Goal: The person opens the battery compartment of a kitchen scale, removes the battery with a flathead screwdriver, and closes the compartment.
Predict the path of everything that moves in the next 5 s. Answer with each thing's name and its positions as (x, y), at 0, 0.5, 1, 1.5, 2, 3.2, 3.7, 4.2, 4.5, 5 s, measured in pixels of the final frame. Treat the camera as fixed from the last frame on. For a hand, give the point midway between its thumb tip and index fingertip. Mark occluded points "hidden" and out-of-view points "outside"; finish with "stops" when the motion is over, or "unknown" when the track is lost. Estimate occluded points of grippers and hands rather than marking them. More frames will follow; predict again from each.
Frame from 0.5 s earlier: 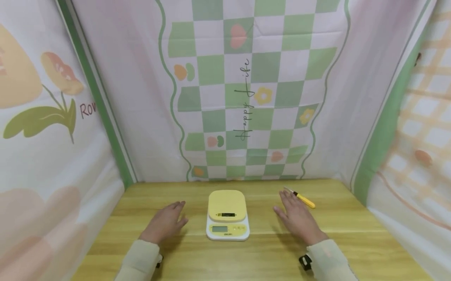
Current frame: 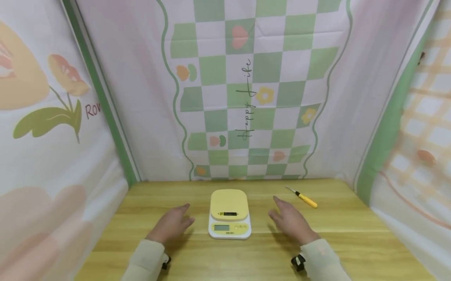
left hand: (201, 211) (208, 214) (213, 214) (218, 212) (223, 214) (224, 212) (225, 212) (225, 207) stops
right hand: (281, 203) (274, 208) (264, 207) (258, 210) (256, 206) (255, 202) (256, 200) (258, 198) stops

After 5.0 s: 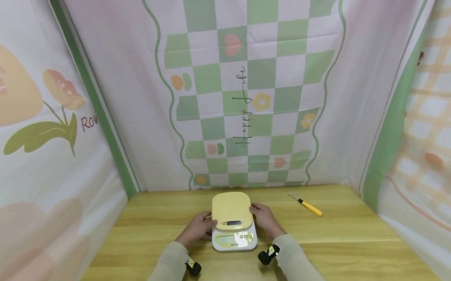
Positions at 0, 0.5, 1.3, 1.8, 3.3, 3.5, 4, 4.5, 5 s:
yellow and white kitchen scale: (233, 222) (233, 222) (233, 219) (232, 213) (234, 206) (235, 206) (236, 207) (237, 216) (235, 216)
left hand: (223, 216) (223, 216) (224, 212) (222, 207) (224, 208) (224, 211) (224, 211) (224, 218) (224, 218)
right hand: (260, 205) (261, 206) (261, 203) (261, 197) (264, 199) (263, 202) (266, 210) (268, 220) (265, 223)

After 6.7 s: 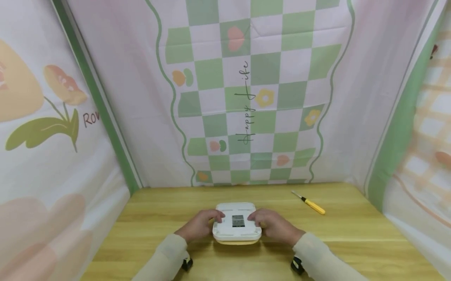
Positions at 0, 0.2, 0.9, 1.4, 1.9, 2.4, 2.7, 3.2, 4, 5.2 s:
left hand: (225, 226) (226, 226) (226, 232) (229, 231) (228, 226) (228, 212) (228, 206) (229, 201) (230, 202) (227, 205)
right hand: (272, 228) (272, 227) (269, 232) (269, 235) (268, 233) (268, 227) (270, 224) (271, 232) (265, 242) (268, 238)

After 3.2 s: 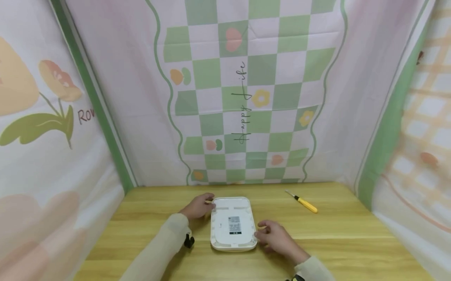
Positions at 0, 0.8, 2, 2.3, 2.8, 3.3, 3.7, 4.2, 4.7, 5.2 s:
left hand: (224, 200) (225, 201) (222, 204) (221, 206) (220, 208) (218, 212) (217, 213) (216, 217) (216, 220) (215, 223)
right hand: (265, 230) (260, 240) (263, 235) (263, 234) (265, 233) (266, 231) (267, 228) (267, 226) (267, 225) (267, 222)

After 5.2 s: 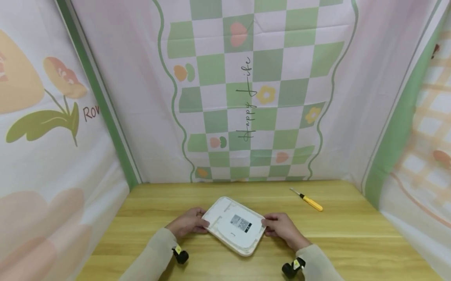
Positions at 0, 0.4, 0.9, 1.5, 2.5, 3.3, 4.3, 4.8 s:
right hand: (271, 220) (272, 218) (270, 215) (269, 211) (267, 207) stops

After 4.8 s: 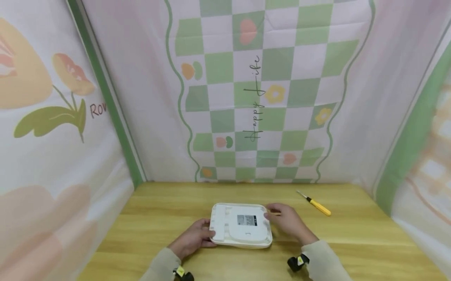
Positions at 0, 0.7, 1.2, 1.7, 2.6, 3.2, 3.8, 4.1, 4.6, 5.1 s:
right hand: (273, 210) (257, 223) (253, 231) (252, 234) (255, 229) stops

